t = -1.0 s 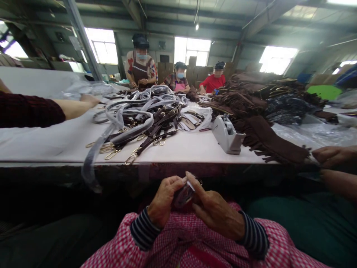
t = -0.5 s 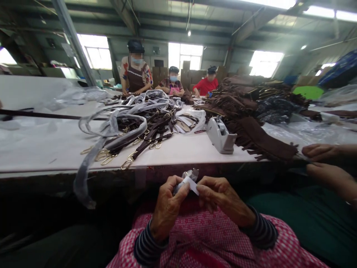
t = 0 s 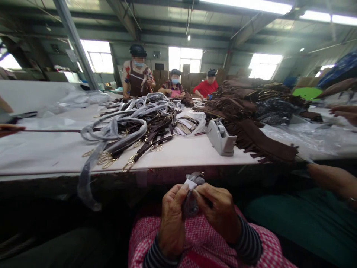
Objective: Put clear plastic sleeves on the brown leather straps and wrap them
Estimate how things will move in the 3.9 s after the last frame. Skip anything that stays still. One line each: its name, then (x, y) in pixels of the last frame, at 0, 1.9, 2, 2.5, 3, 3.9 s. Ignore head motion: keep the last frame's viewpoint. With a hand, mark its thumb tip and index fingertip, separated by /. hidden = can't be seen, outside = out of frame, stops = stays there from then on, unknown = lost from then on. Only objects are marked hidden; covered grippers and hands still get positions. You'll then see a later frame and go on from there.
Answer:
coiled brown strap in plastic sleeve with white band: (192, 192) (191, 171) (191, 168) (197, 172) (194, 175) (193, 182)
left hand: (190, 184)/(192, 192) (193, 171)/(191, 175) (192, 170)/(191, 174) (201, 169)/(199, 176) (197, 175)/(197, 183) (197, 182)/(196, 184)
right hand: (196, 192)/(197, 204) (232, 143)/(236, 147) (231, 146)/(237, 151) (219, 171)/(222, 182) (202, 174)/(209, 186) (197, 185)/(195, 187)

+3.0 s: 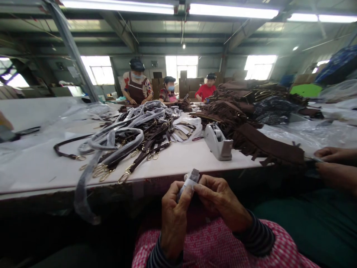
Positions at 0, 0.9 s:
right hand: (195, 184)/(204, 196) (191, 195)/(191, 197)

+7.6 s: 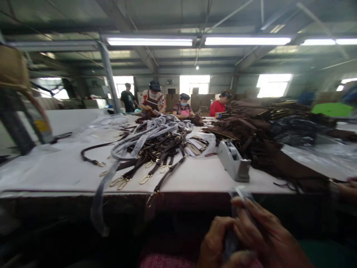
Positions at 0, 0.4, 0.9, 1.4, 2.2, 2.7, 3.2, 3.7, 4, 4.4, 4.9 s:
brown leather strap in clear plastic sleeve: (237, 220) (229, 204) (226, 223) (212, 240) (215, 232) (210, 233) (208, 247) (210, 245) (210, 241) (214, 252) (197, 206)
left hand: (251, 259)/(243, 231) (219, 231)/(224, 248) (214, 241)/(224, 263) (205, 243)/(194, 261) (215, 223)/(211, 230) (222, 245)/(212, 254) (212, 252)/(203, 262) (211, 242)/(199, 260) (211, 243)/(206, 256) (210, 260)/outside (199, 187)/(206, 191)
right hand: (247, 201)/(236, 198) (236, 176)/(230, 176) (241, 186)/(237, 185) (240, 224)/(244, 239) (220, 236)/(226, 261) (215, 235)/(228, 262) (211, 258)/outside (215, 252)/(217, 263) (217, 240)/(232, 262) (228, 262)/(222, 248) (198, 222)/(193, 247)

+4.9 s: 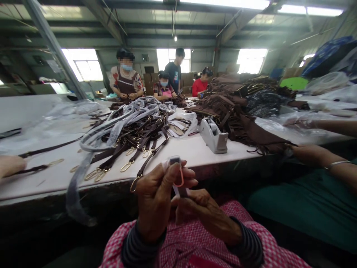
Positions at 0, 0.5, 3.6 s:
brown leather strap in clear plastic sleeve: (178, 182) (199, 215) (209, 165)
left hand: (178, 165)/(186, 168) (198, 220)/(192, 230) (205, 139)/(214, 154)
right hand: (180, 197)/(178, 218) (205, 228)/(206, 222) unknown

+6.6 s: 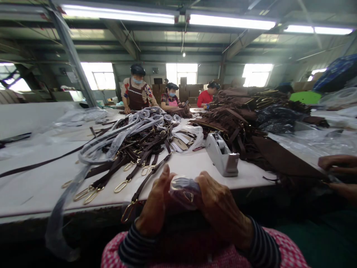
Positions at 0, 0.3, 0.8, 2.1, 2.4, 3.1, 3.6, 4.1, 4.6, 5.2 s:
brown leather strap in clear plastic sleeve: (185, 191) (173, 168) (178, 175) (180, 168) (182, 170) (180, 172) (182, 173) (182, 171) (169, 157) (176, 165)
brown and white paper strip: hidden hidden hidden hidden hidden hidden hidden hidden (190, 144) (192, 183)
left hand: (178, 167)/(184, 185) (184, 170)/(184, 170) (180, 185)/(179, 179) (186, 177)/(182, 177) (186, 179)/(182, 179) (188, 183)/(184, 180) (187, 184)/(181, 180) (187, 182)/(181, 178) (170, 156)/(169, 162) (171, 157)/(176, 157)
right hand: (195, 187)/(195, 192) (184, 165)/(183, 168) (187, 181)/(181, 172) (188, 177)/(183, 171) (193, 173)/(187, 162) (185, 179)/(186, 180) (182, 141)/(184, 140) (188, 137)/(187, 140) (198, 152)/(204, 161) (203, 193)/(210, 204)

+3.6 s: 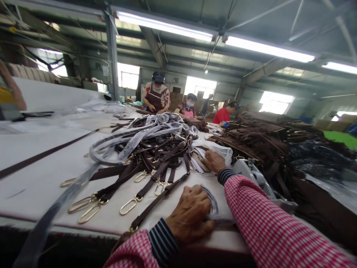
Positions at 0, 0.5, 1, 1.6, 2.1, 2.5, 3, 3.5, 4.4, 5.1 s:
brown leather strap in clear plastic sleeve: (208, 206) (208, 204) (198, 182) (211, 199) (209, 201) (208, 201) (210, 206) (214, 205) (211, 204) (211, 209)
brown and white paper strip: hidden hidden (234, 174) (237, 240) (237, 234) (233, 236) (221, 240) (221, 224) (217, 207) (218, 212)
left hand: (214, 227)/(207, 217) (213, 223)/(207, 214) (201, 181)/(196, 188) (207, 185)/(211, 186) (200, 188)/(208, 188) (200, 188)/(206, 186) (210, 194)/(211, 195) (218, 199)/(215, 198) (216, 208)/(211, 214) (220, 219)/(210, 218)
right hand: (204, 159)/(205, 157) (211, 156)/(209, 158) (250, 190)/(254, 205) outside outside outside outside (225, 238)/(233, 259) (219, 219)/(218, 230) (224, 239)/(214, 234)

